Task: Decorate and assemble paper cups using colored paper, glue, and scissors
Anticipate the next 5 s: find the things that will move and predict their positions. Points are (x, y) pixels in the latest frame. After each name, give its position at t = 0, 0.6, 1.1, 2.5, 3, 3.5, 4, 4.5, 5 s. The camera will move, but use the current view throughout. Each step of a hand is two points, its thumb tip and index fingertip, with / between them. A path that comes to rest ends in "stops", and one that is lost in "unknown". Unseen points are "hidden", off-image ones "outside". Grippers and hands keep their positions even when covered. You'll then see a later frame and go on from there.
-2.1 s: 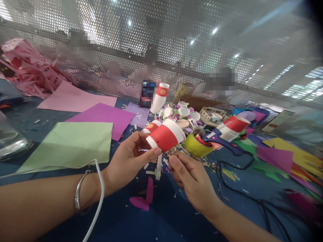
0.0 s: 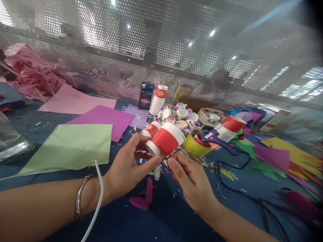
red and white paper cup: (166, 140) (166, 140) (166, 139) (167, 141) (167, 141) (168, 143) (178, 143) (180, 155) (180, 155)
small dark scissors: (166, 158) (164, 156) (165, 156) (166, 159) (166, 159) (165, 160) (167, 154) (172, 148) (167, 148)
left hand: (163, 156)/(153, 143) (161, 154)/(153, 144) (160, 151)/(154, 145) (163, 157)/(156, 146) (162, 156)/(154, 144) (163, 161)/(157, 149) (165, 163)/(157, 147) (161, 159)/(155, 141) (160, 160)/(157, 136)
right hand: (169, 160)/(174, 175) (168, 159)/(173, 174) (169, 159)/(172, 173) (169, 161)/(170, 172) (169, 161)/(174, 176) (167, 161)/(166, 172) (171, 157)/(174, 171) (177, 150)/(178, 162) (170, 154)/(171, 160)

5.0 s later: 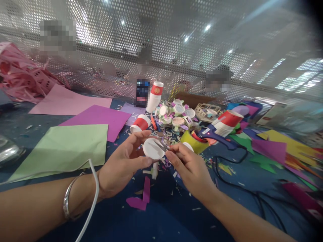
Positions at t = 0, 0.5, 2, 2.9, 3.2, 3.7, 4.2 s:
red and white paper cup: (186, 148) (186, 148) (186, 148) (186, 148) (186, 148) (186, 148) (183, 160)
round white paper cup base: (153, 149) (154, 149) (154, 151) (154, 154) (151, 149) (152, 162) (154, 171)
small dark scissors: (163, 147) (163, 146) (167, 149) (168, 150) (171, 148) (190, 136) (194, 144)
left hand: (156, 160)/(152, 135) (155, 159)/(155, 138) (150, 161)/(152, 143) (146, 164)/(150, 147) (146, 158)/(151, 142) (149, 163)/(148, 153) (149, 173)/(162, 175)
right hand: (167, 152)/(168, 158) (167, 151)/(170, 158) (171, 154)/(172, 163) (170, 155)/(171, 163) (174, 149)/(174, 159) (188, 138)/(190, 148) (183, 143)/(191, 147)

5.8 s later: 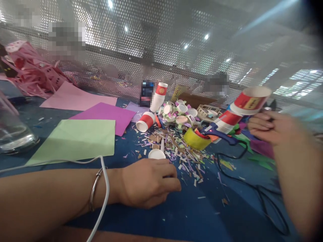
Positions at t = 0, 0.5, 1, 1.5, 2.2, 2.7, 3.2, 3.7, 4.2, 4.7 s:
red and white paper cup: (249, 101) (240, 109) (230, 117) stops
red and white paper cup: (146, 122) (146, 122) (146, 122) (146, 122) (147, 118) (162, 118) (162, 128) (163, 128) (158, 126) (158, 125)
small dark scissors: (269, 119) hidden hidden hidden (160, 109) (184, 111) (186, 125) (183, 127) (181, 125) (172, 127)
left hand: (169, 191)/(178, 191) (170, 189)/(179, 190) (170, 190)/(178, 191) (170, 183)/(174, 184) (171, 185)/(175, 186) (163, 141)/(155, 134) (160, 133)/(155, 128) (158, 130)/(154, 124) (154, 131)/(151, 122) (153, 127)/(151, 119)
right hand: (258, 106)/(266, 118) (240, 113)/(235, 113) unknown

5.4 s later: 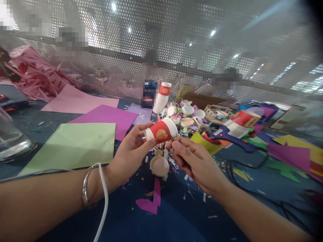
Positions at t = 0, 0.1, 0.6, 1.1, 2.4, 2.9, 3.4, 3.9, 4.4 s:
red and white paper cup: (161, 132) (161, 131) (161, 134) (164, 133) (162, 127) (160, 123) stops
small dark scissors: (171, 139) (170, 140) (166, 141) (167, 144) (167, 138) (164, 140) stops
left hand: (157, 138)/(154, 126) (156, 136)/(153, 125) (159, 139)/(153, 130) (163, 141)/(155, 135) (159, 136)/(152, 127) (158, 135)/(151, 120) (158, 136)/(145, 129) (159, 138)/(146, 130) (158, 140)/(149, 128)

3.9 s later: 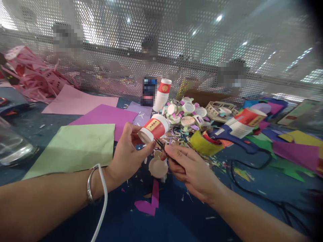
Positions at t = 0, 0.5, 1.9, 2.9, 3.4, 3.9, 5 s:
red and white paper cup: (154, 129) (156, 128) (166, 131) (182, 124) (184, 122) (192, 121) (179, 130)
small dark scissors: (161, 145) (161, 144) (167, 146) (178, 139) (179, 138) (184, 136) (176, 144)
black smartphone: (148, 91) (148, 91) (148, 91) (149, 92) (149, 92) (141, 102) (128, 214)
left hand: (156, 141)/(143, 133) (156, 143)/(147, 130) (161, 147)/(153, 136) unknown
right hand: (165, 144)/(165, 159) (166, 144)/(166, 159) (170, 141)/(171, 159) (181, 139)/(181, 155) (183, 138)/(185, 155) (188, 135)/(184, 147) (178, 140)/(177, 154)

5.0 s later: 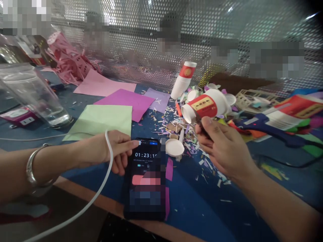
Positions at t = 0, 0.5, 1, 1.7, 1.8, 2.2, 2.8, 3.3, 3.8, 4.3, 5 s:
red and white paper cup: (205, 107) (198, 107) (197, 105) (200, 105) (198, 104) (200, 106) (201, 103) (203, 103) (202, 101) (203, 106) (206, 103)
small dark scissors: (199, 122) (194, 120) (191, 119) (193, 123) (192, 122) (193, 121) (195, 120) stops
left hand: (141, 142)/(130, 155) (187, 106)/(186, 112) (185, 109)/(185, 109) (188, 113)/(186, 108) (188, 113)/(185, 107) (189, 119)/(188, 107) (192, 118)/(188, 101) (191, 114)/(190, 107) (192, 116)/(187, 103) (192, 121)/(189, 107) (196, 122)/(190, 101)
right hand: (203, 117)/(198, 133) (198, 117)/(196, 135) (196, 118)/(193, 136) (199, 120)/(199, 141) (198, 120)/(199, 141) (198, 121)/(196, 141) (200, 119)/(198, 138) (201, 120)/(197, 139) (199, 122)/(197, 142) (199, 124)/(197, 142) (201, 122)/(198, 141)

